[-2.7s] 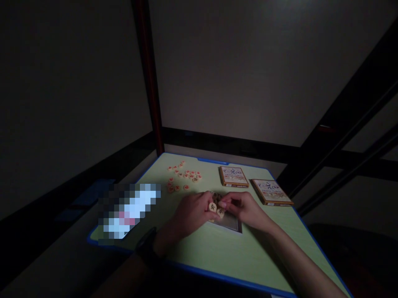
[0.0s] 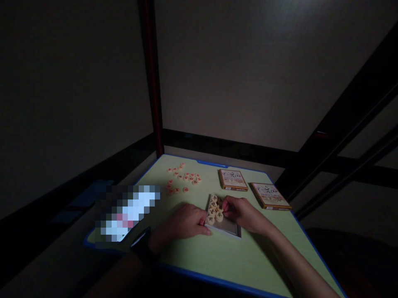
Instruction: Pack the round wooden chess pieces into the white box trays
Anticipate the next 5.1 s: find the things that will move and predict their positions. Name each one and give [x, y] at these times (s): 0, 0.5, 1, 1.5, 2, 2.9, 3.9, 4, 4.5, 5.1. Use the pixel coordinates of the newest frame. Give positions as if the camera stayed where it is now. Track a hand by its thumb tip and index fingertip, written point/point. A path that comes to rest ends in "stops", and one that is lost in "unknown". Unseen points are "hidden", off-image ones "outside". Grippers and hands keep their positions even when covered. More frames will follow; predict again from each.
wooden chess piece with black character: hidden hidden hidden hidden hidden [226, 189] [225, 208] [226, 212] [225, 226] [219, 225]
left hand: [209, 234]/[199, 229] [209, 234]/[200, 229] [185, 186]/[185, 191] [180, 177]/[181, 175] [196, 181]/[197, 181] [225, 191]/[231, 187] [221, 213]/[225, 202] [222, 216]/[226, 204] [206, 239]/[198, 227] [213, 232]/[198, 228]
right hand: [228, 215]/[224, 212] [230, 209]/[227, 208] [228, 197]/[226, 196] [229, 196]/[226, 195] [230, 197]/[226, 195] [229, 185]/[226, 186] [224, 208]/[229, 214] [225, 212]/[230, 218] [228, 226]/[230, 230] [219, 224]/[221, 225]

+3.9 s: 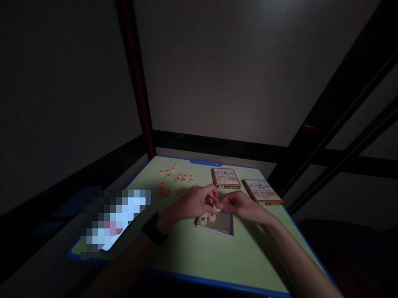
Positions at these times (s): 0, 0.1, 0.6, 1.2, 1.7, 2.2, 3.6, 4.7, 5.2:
wooden chess piece with black character: [217, 207] [218, 210] [219, 224] [213, 224] stops
left hand: [214, 212]/[217, 201] [215, 215]/[219, 203] [199, 240]/[191, 228] [207, 232]/[191, 229] [211, 226]/[201, 223] [208, 221]/[196, 224] [201, 215]/[196, 227] [202, 217]/[195, 229] [170, 183]/[168, 180]
right hand: [216, 207]/[222, 213] [217, 211]/[222, 217] [222, 225]/[224, 229] [213, 223]/[215, 224] [229, 226]/[218, 223] [215, 230]/[215, 220] [217, 235]/[213, 223] [215, 225]/[216, 221] [209, 185]/[204, 186]

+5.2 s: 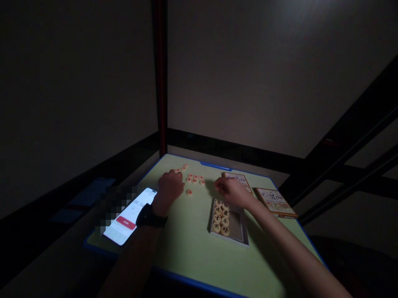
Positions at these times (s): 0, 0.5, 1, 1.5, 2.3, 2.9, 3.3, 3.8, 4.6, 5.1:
wooden chess piece with red character: hidden hidden hidden [173, 170] [213, 172] [227, 187] [235, 207] [233, 210] hidden hidden
wooden chess piece with red character: hidden hidden hidden hidden hidden hidden [216, 191] [219, 192] [225, 195] [234, 207]
left hand: [181, 183]/[179, 180] [178, 173]/[180, 176] [232, 216]/[226, 214] [235, 231]/[229, 227] unknown
right hand: [221, 190]/[215, 190] [201, 180]/[200, 180] [199, 173]/[195, 174] [177, 171]/[174, 175] [212, 174]/[210, 170] [228, 191]/[224, 185] [238, 211]/[231, 209] [236, 212]/[229, 211] [227, 203]/[228, 193] [236, 209]/[237, 214]

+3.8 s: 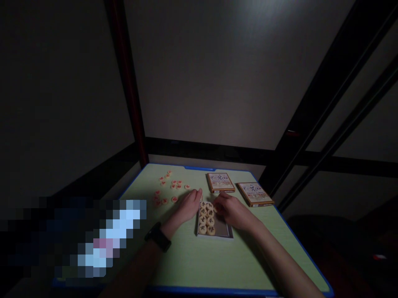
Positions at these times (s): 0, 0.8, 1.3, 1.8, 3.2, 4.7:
wooden chess piece with red character: [203, 194] [207, 196] [218, 206] [216, 206] [215, 207] hidden
left hand: [200, 191]/[200, 201] [209, 190]/[207, 198] [199, 188]/[201, 196] [203, 196]/[204, 204] [195, 189]/[197, 193] [177, 203]/[180, 200]
right hand: [221, 209]/[215, 210] [210, 204]/[210, 194] [220, 207]/[222, 211] [220, 209]/[216, 209] [218, 205]/[221, 204] [218, 203]/[218, 206]

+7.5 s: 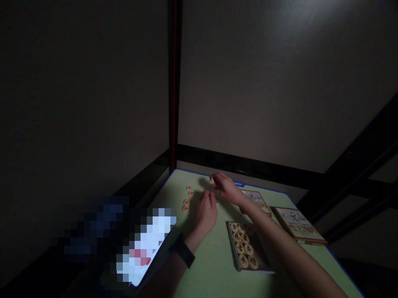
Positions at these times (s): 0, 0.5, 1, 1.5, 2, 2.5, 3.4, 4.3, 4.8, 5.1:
wooden chess piece with red character: [212, 180] [237, 213] [239, 218] [249, 231] stops
left hand: [211, 194]/[216, 196] [239, 212]/[234, 213] [241, 217]/[237, 219] [225, 214]/[230, 219] [236, 224]/[238, 227] [236, 224]/[238, 229] [236, 224]/[239, 229] [221, 207]/[223, 206] [185, 205]/[189, 205] [192, 211]/[196, 210]
right hand: [216, 186]/[210, 183] [239, 218]/[235, 211] [237, 224]/[234, 215] [254, 228]/[253, 231] [255, 232]/[254, 238] [258, 234]/[252, 229] [257, 233]/[251, 229] [264, 243]/[249, 227] [263, 228]/[250, 216] [262, 228]/[249, 217]

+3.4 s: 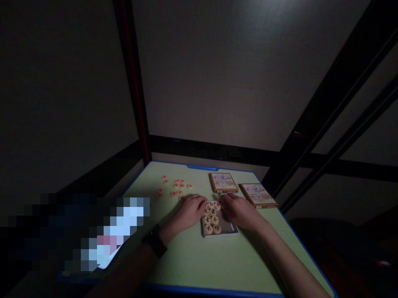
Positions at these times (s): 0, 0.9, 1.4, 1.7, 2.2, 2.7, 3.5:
left hand: [207, 202]/[210, 206] [193, 190]/[196, 189] [160, 193]/[165, 193] [168, 198]/[172, 197] [153, 187]/[159, 181] [165, 187]/[168, 189] [182, 197]/[185, 196]
right hand: [225, 206]/[221, 204] [230, 213]/[218, 203] [229, 202]/[219, 194] [229, 202]/[219, 195] [228, 201]/[219, 195] [227, 202]/[218, 195] [233, 201]/[220, 194]

